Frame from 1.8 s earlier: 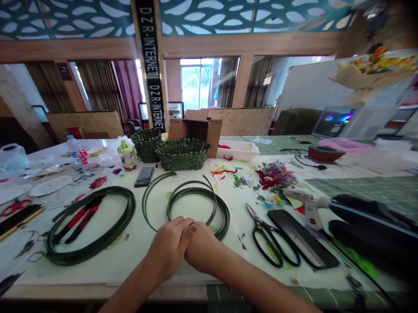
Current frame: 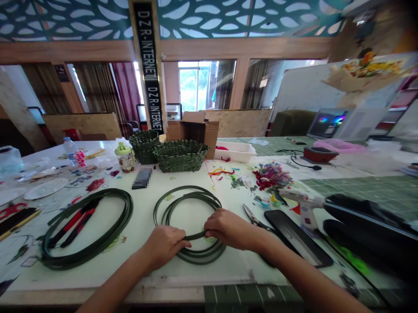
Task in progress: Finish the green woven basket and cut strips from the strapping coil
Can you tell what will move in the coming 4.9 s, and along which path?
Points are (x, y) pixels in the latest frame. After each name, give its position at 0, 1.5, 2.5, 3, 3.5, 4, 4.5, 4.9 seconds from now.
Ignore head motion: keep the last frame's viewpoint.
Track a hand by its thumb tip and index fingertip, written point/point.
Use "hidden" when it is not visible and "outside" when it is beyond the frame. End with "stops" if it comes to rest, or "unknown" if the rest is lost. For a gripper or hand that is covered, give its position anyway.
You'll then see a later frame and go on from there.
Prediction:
green strapping coil: (193, 226) (193, 218) stops
black-handled scissors: (264, 232) (265, 235) (212, 228) (210, 229) (207, 225) (208, 229) (214, 238) (215, 235)
left hand: (189, 242)/(180, 247) (185, 215)/(187, 223) (177, 210)/(179, 219) (169, 203)/(170, 203) (170, 202)/(170, 202) (171, 202)/(171, 203) (176, 207)/(176, 206) (177, 208)/(176, 208)
right hand: (206, 234)/(211, 238) (266, 237)/(274, 245) (199, 229)/(208, 236) (197, 232)/(208, 238) (197, 227)/(207, 235) (193, 232)/(211, 237) (199, 240)/(216, 246) (200, 238)/(216, 242)

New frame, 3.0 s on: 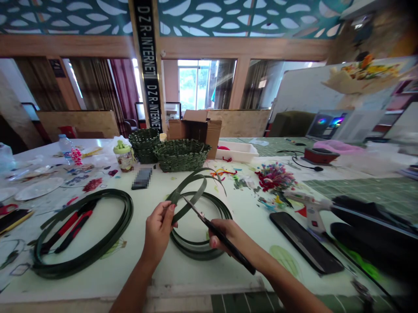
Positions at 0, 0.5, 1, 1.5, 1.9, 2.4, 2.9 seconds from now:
black-handled scissors: (220, 236) (218, 231) (217, 234) (223, 244) (224, 240) (234, 239) (259, 229)
left hand: (174, 206)/(174, 205) (174, 205)/(174, 204) (175, 205)/(174, 205) (180, 210)/(179, 208) (182, 211)/(180, 211) (171, 204)/(171, 204) (172, 207)/(175, 208)
right hand: (206, 238)/(216, 243) (205, 232)/(214, 240) (200, 237)/(218, 242) (206, 245)/(223, 252) (207, 244)/(223, 248) (219, 241)/(231, 243) (259, 227)/(265, 230)

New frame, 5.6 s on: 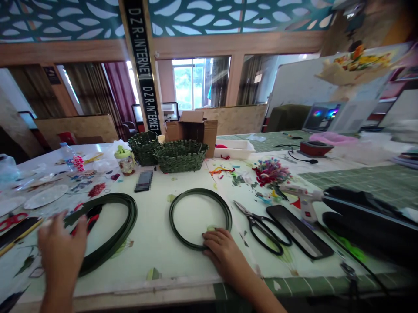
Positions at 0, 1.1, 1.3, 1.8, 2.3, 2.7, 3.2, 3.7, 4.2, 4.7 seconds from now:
green strapping coil: (201, 218) (189, 205) (191, 204) (211, 182) (192, 186) (180, 200) (174, 210) (185, 203) (185, 198) (185, 190)
right hand: (205, 250)/(203, 248) (218, 229)/(213, 226) (238, 224)/(234, 221) (306, 190)/(302, 197) (255, 196)/(250, 197) (221, 209)/(216, 209) (194, 241)/(188, 240) (232, 228)/(229, 226) (236, 226)/(232, 231) (211, 210)/(207, 209)

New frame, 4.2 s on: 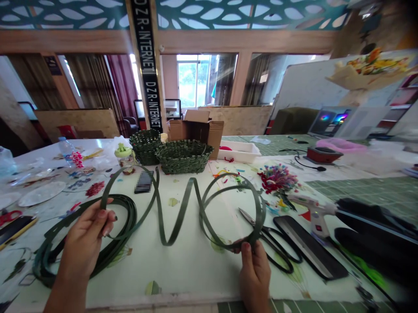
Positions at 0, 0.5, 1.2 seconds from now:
green strapping coil: (189, 207) (189, 197) (187, 219)
left hand: (109, 211)/(109, 200) (138, 215)/(139, 205) (137, 219)/(140, 205)
right hand: (244, 242)/(239, 245) (217, 221)/(212, 220) (185, 286)/(184, 280)

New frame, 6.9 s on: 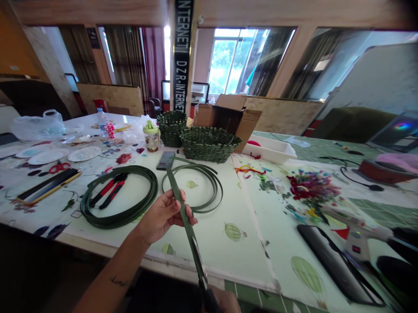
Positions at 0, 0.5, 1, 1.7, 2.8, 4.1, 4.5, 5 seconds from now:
left hand: (182, 201)/(184, 199) (182, 200)/(184, 199) (166, 185)/(168, 184) (182, 191)/(188, 199) (206, 229)/(198, 236) (200, 211)/(205, 228) (209, 234)/(210, 253) (216, 242)/(219, 245)

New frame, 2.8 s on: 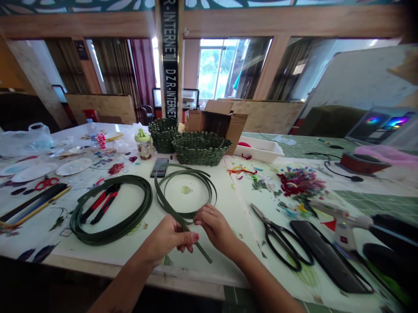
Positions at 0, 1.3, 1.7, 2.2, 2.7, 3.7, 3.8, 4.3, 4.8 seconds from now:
green strapping coil: (186, 193) (191, 197) (189, 195) (191, 199) (192, 200) (193, 199) (194, 201) (195, 210) (195, 210)
left hand: (200, 235)/(193, 243) (194, 216)/(200, 233) (204, 240)/(206, 259) (211, 247)/(214, 250) (195, 217)/(199, 231) (186, 212)/(193, 224) (185, 211)/(189, 224) (212, 249)/(210, 265) (215, 250)/(217, 261)
right hand: (198, 219)/(197, 227) (210, 227)/(203, 228) (205, 226)/(203, 234) (217, 210)/(214, 210) (212, 232)/(206, 230) (232, 226)/(223, 228) (233, 232)/(224, 236) (215, 237)/(213, 246) (223, 214)/(220, 218)

